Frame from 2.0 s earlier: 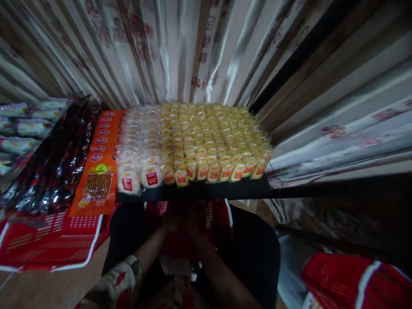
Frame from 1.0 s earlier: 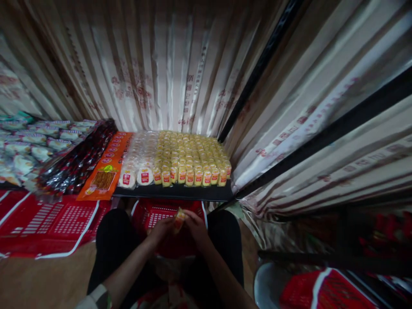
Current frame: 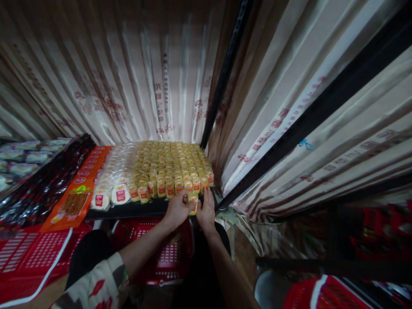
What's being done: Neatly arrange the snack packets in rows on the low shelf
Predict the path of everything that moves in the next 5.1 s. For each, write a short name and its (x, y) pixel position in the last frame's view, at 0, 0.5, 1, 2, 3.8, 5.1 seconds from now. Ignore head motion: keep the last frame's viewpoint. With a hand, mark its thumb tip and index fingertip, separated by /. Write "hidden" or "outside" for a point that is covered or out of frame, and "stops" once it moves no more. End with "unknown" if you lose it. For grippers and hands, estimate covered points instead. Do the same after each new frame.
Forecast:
yellow snack packet with red label: (192, 204) (207, 178) (213, 180) stops
left hand: (193, 202)/(192, 200) (207, 179)/(206, 171) (214, 180)/(212, 177) (211, 179)/(212, 179) unknown

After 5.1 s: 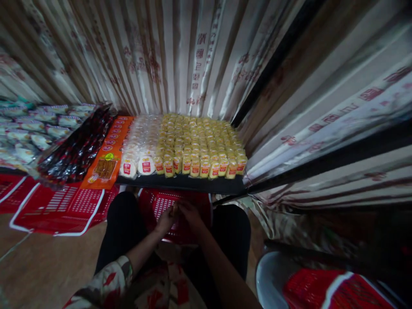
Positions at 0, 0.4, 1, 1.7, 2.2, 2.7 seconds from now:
yellow snack packet with red label: (173, 210) (176, 209) (198, 209) (210, 204) (214, 195) (247, 168)
right hand: (179, 205)/(177, 204) (183, 210)/(180, 204) (204, 217)/(198, 208) (217, 209)/(214, 201) (225, 198)/(223, 187) unknown

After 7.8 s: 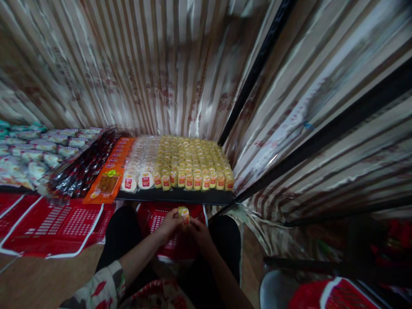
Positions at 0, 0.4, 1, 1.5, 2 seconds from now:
yellow snack packet with red label: (184, 215) (201, 203) (217, 190) (222, 188) (222, 186)
left hand: (188, 218)/(186, 214) (201, 205)/(201, 198) (216, 192)/(216, 186) (221, 189)/(221, 182) (220, 193)/(222, 184)
right hand: (187, 224)/(184, 221) (204, 211)/(201, 205) (219, 205)/(217, 197) (222, 203)/(221, 193) (220, 201)/(223, 190)

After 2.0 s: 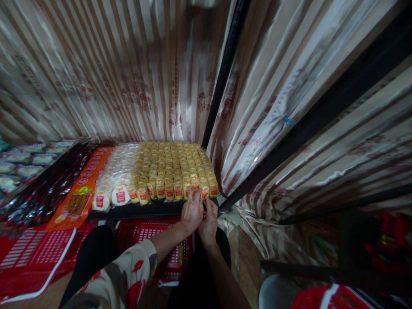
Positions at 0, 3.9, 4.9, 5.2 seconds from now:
yellow snack packet with red label: hidden (163, 232) (188, 207) (200, 197)
right hand: (202, 209)/(206, 197) (161, 232)/(163, 228) (181, 214)/(185, 206) (192, 215)/(193, 208)

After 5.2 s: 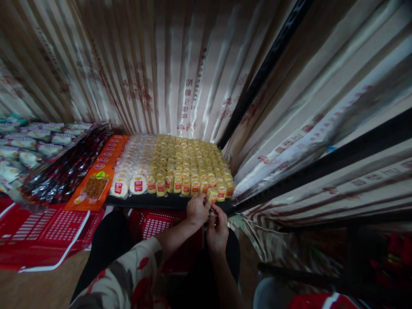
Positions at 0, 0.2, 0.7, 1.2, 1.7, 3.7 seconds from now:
left hand: (208, 202)/(208, 200) (210, 199)/(208, 198) (211, 198)/(206, 188) (209, 195)/(209, 195) (200, 198)/(204, 192) unknown
right hand: (213, 213)/(212, 206) (214, 210)/(213, 202) (214, 208)/(214, 200) (213, 207)/(212, 197) (210, 205)/(211, 192) unknown

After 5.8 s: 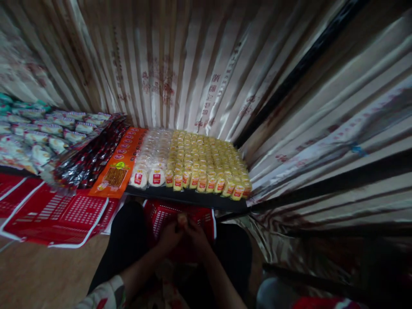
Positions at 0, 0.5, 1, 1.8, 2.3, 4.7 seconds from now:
yellow snack packet with red label: (182, 220) (203, 206) (212, 193) (214, 192) (216, 192) (223, 199)
left hand: (182, 230)/(184, 226) (203, 217)/(203, 217) (211, 199)/(211, 194) (214, 196)/(215, 192) (217, 196)/(218, 190) unknown
right hand: (184, 225)/(183, 218) (210, 216)/(210, 208) (219, 205)/(220, 197) (222, 202)/(223, 194) (223, 203)/(225, 196) unknown

